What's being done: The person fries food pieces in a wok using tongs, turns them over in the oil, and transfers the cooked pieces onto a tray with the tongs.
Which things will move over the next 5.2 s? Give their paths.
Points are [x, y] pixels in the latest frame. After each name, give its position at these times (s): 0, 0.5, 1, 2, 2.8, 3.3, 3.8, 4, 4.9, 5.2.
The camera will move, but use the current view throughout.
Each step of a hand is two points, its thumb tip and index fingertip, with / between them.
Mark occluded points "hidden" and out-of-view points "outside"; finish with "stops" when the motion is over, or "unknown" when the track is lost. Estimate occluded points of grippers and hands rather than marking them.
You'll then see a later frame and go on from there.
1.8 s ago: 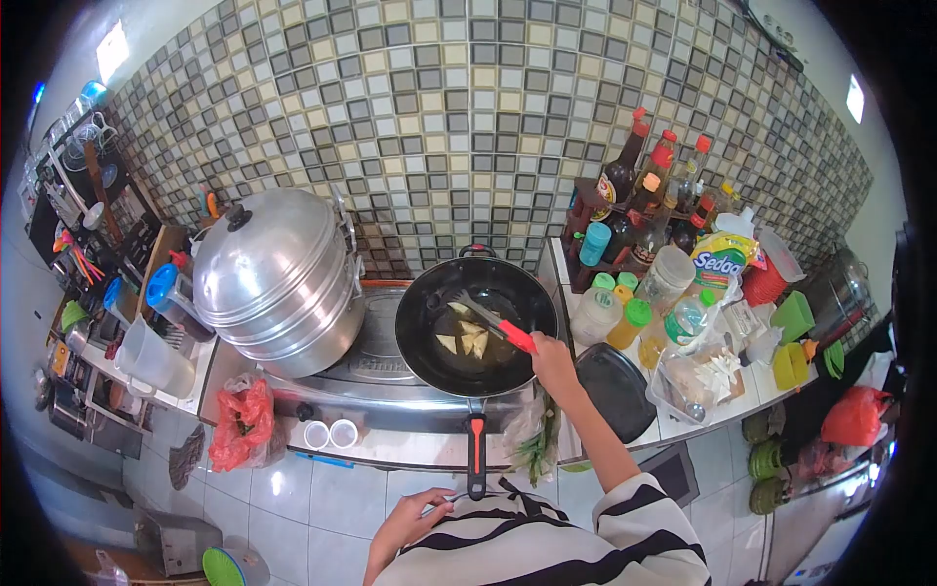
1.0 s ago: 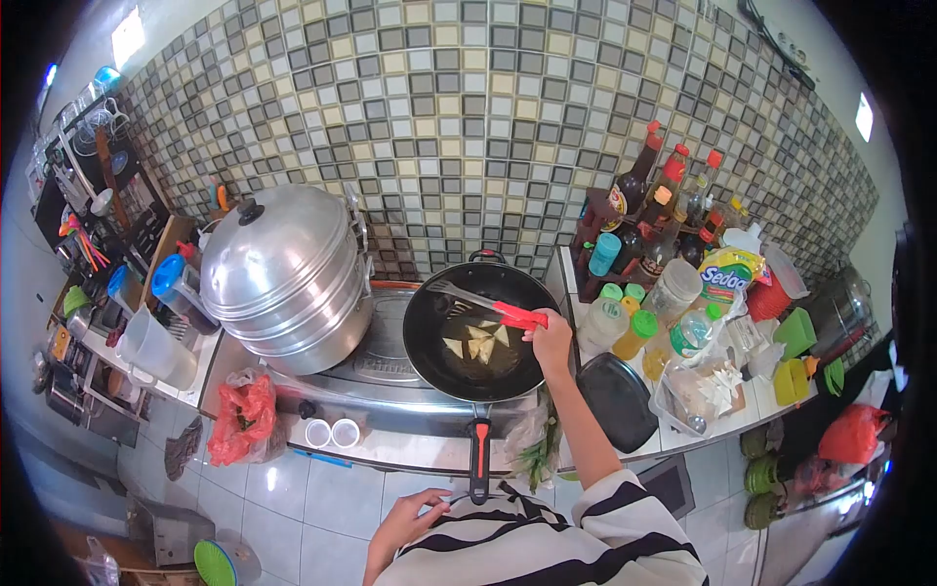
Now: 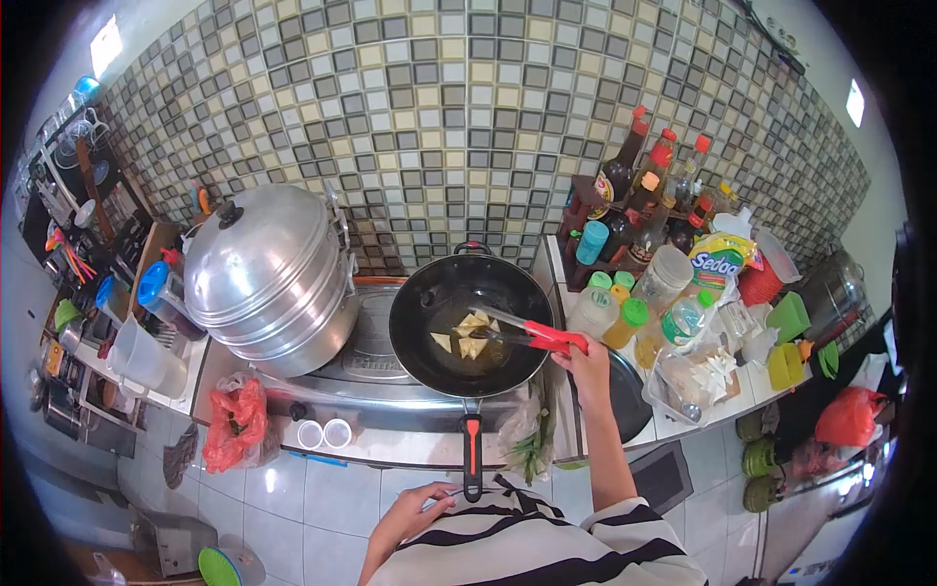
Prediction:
metal tongs with red handles: [527, 331] [518, 352] [484, 340] [470, 355] [505, 331] [495, 341] [524, 348] [520, 351] [476, 340] [487, 345]
right hand: [571, 347]/[564, 334] [543, 385]/[548, 383] [538, 382]/[541, 399] [519, 381]/[518, 397] [546, 367]/[549, 379] [541, 371]/[545, 381] [577, 363]/[580, 378] [569, 368]/[569, 384] [527, 369]/[524, 387] [535, 370]/[535, 384]

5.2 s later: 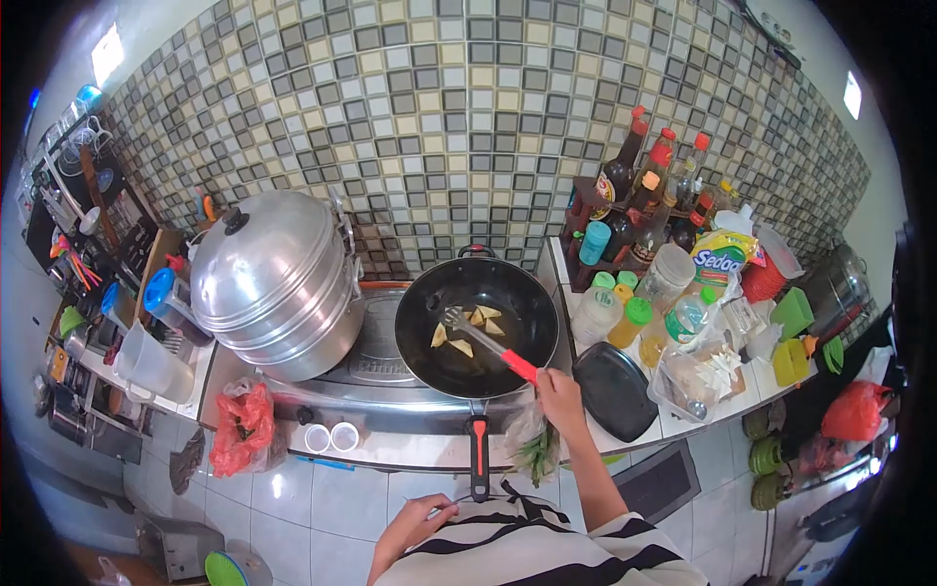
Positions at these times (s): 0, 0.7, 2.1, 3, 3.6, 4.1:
metal tongs with red handles: [492, 346] [522, 331] [520, 348] [506, 334] [504, 328] [500, 319]
right hand: [540, 370]/[541, 384] [559, 360]/[552, 379] [574, 366]/[576, 378] [555, 358]/[553, 369] [553, 354]/[551, 366] [547, 348]/[546, 363]

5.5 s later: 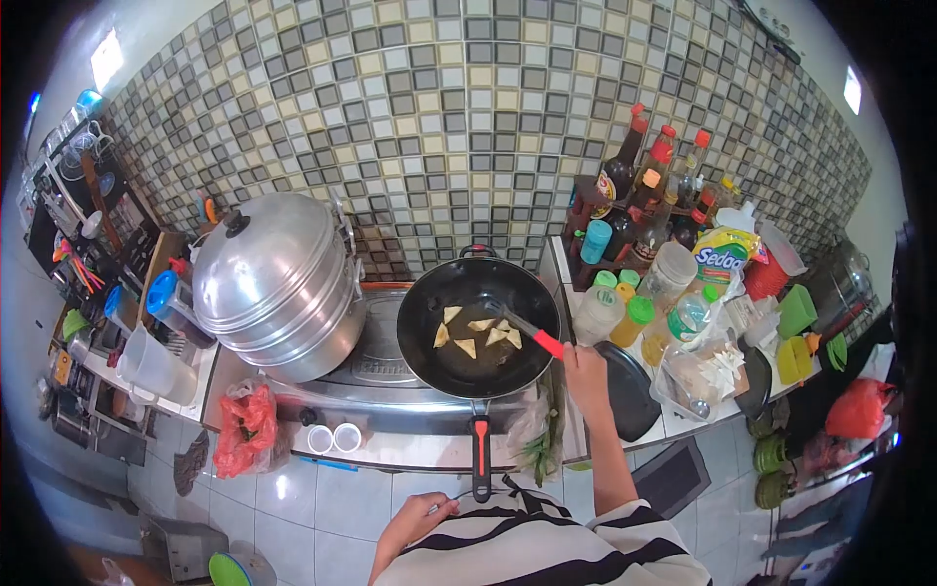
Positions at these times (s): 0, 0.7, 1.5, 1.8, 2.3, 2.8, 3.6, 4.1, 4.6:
metal tongs with red handles: [533, 331] [506, 344] [513, 354] [496, 355] [481, 324] [480, 324] [484, 337] [485, 357] [491, 363]
left hand: [455, 504]/[453, 510] [463, 503]/[461, 505] [473, 502]/[473, 497] [477, 496]/[484, 493] [477, 496]/[484, 492] [477, 492]/[483, 491] [475, 490]/[481, 488] stops
right hand: [570, 345]/[572, 361] [550, 368]/[555, 379] [566, 377]/[566, 389] [534, 385]/[530, 393] [509, 344]/[509, 362] [501, 338]/[520, 343] [506, 352]/[520, 354] [518, 382]/[533, 380] [529, 396]/[542, 393]

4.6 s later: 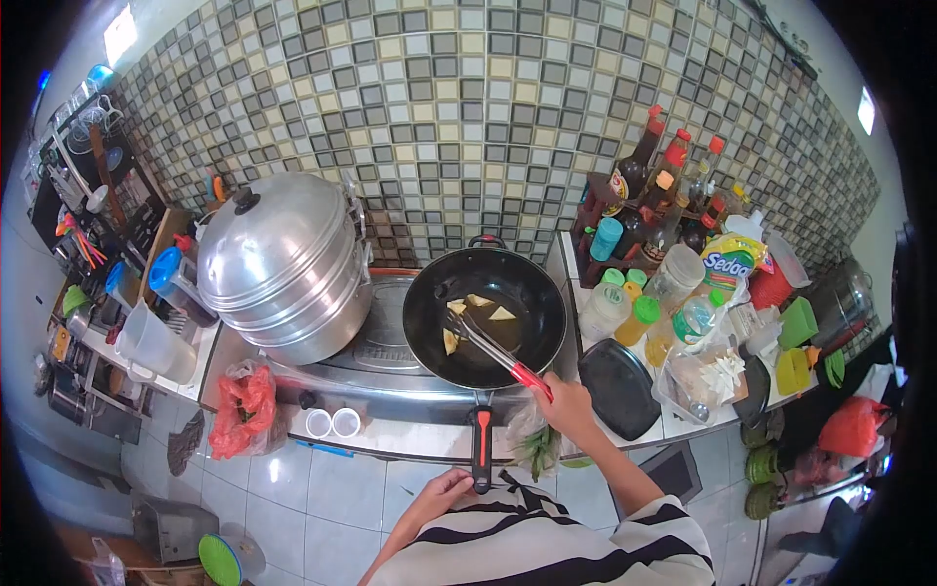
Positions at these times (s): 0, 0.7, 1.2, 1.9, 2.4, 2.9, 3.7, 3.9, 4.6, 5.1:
metal tongs with red handles: [498, 353] [504, 359] [512, 360] [523, 355] [548, 359] [622, 412] [628, 403] [619, 387] [494, 355] [503, 339]
triangular fried tofu piece: hidden hidden hidden [477, 307] [503, 314] [620, 359] stops
triangular fried tofu piece: hidden hidden hidden [472, 333] [472, 333] [472, 333] [472, 333] [472, 333] [461, 334] [466, 301]
left hand: [469, 481]/[475, 482] [470, 481]/[476, 483] [470, 480]/[475, 482] [469, 479]/[475, 481] [470, 472]/[477, 477] [471, 461]/[476, 464] stops
right hand: [534, 389]/[547, 387] [540, 398]/[553, 395] [549, 399]/[562, 398] [560, 398]/[574, 400] [588, 405]/[594, 411] [635, 461]/[624, 478] [643, 447]/[622, 459] [635, 443]/[615, 458] [524, 375]/[535, 387] [535, 379]/[543, 386]

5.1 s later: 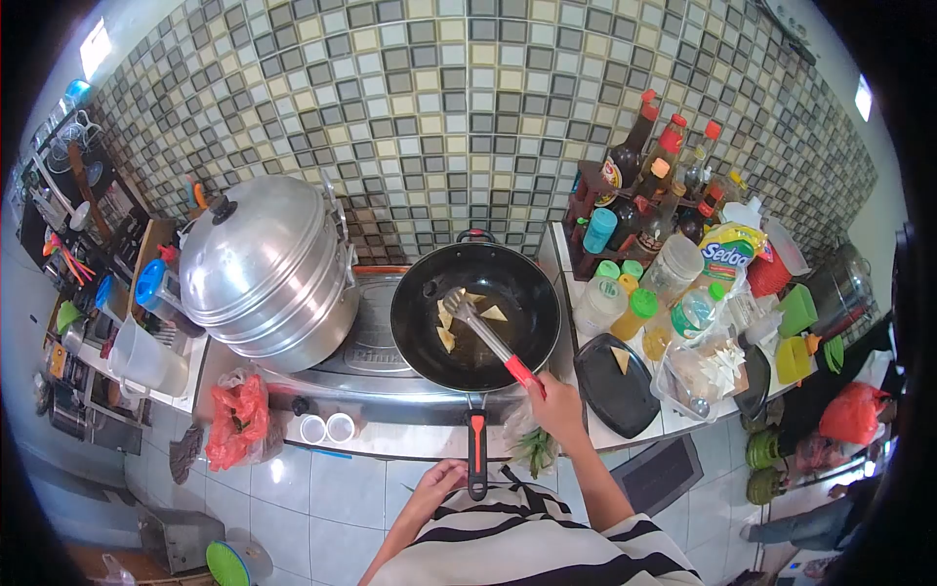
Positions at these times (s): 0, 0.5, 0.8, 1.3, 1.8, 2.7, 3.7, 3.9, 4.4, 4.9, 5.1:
metal tongs with red handles: [493, 341] [515, 341] [516, 347] [500, 338] [499, 340] [495, 341] [492, 358] [497, 357] [499, 371] stops
triangular fried tofu piece: [455, 300] [476, 282] [480, 291] [465, 276] [471, 282] [461, 280] [456, 302] [464, 301] [468, 321] stops
left hand: [461, 469]/[469, 467] [459, 468]/[466, 467] [451, 470]/[457, 463] [506, 420]/[519, 415] [540, 389]/[548, 402] [540, 391]/[546, 406] [536, 403]/[546, 419] [541, 406]/[550, 425] [541, 413]/[547, 427] stops
right hand: [529, 382]/[537, 388] [552, 401]/[563, 404] [554, 406]/[566, 409] [534, 404]/[546, 409] [539, 421]/[546, 415] [543, 425]/[546, 415] [543, 434]/[545, 428] [546, 435]/[549, 429] [545, 443]/[550, 436] stops

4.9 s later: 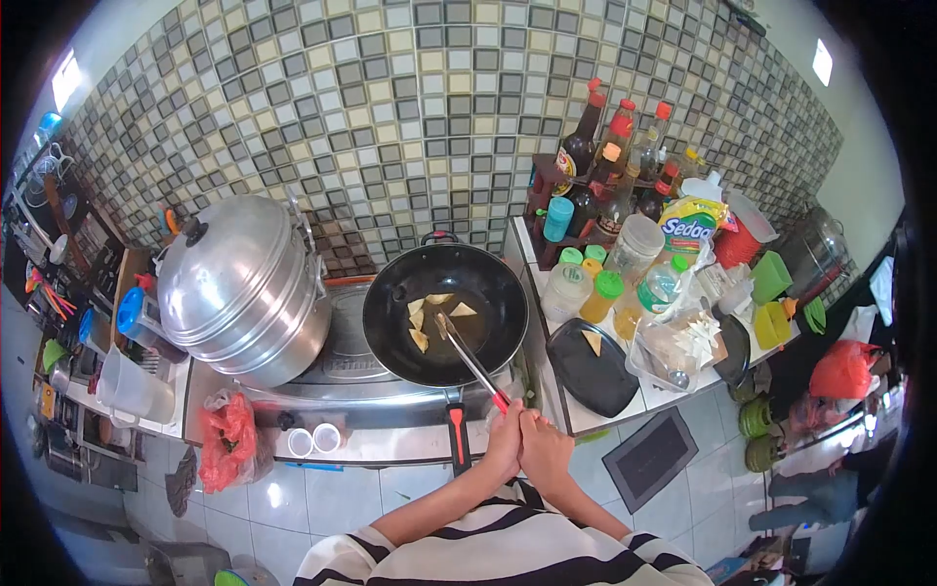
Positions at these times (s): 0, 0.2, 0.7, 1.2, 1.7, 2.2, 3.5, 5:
metal tongs with red handles: [473, 363] [472, 364] [474, 364] [481, 356] [593, 375] [597, 384] [443, 356] [448, 328]
triangular fried tofu piece: [442, 322] [439, 322] [442, 324] [448, 314] [576, 327] [563, 344] stops
triangular fried tofu piece: [419, 340] [419, 340] [419, 340] [419, 340] [419, 340] [419, 340] [408, 339] [399, 257]
left hand: [518, 400]/[528, 414] [517, 401]/[529, 414] [518, 400]/[529, 415] [525, 400]/[537, 406] [567, 457]/[575, 455] [565, 458]/[574, 460] [414, 457]/[425, 453] [507, 381]/[519, 390]
right hand: [525, 428]/[530, 419] [524, 428]/[529, 421] [526, 429]/[531, 422] [531, 422]/[537, 419] [612, 432]/[610, 442] [610, 432]/[612, 441] [479, 377]/[492, 382] [507, 403]/[515, 402]

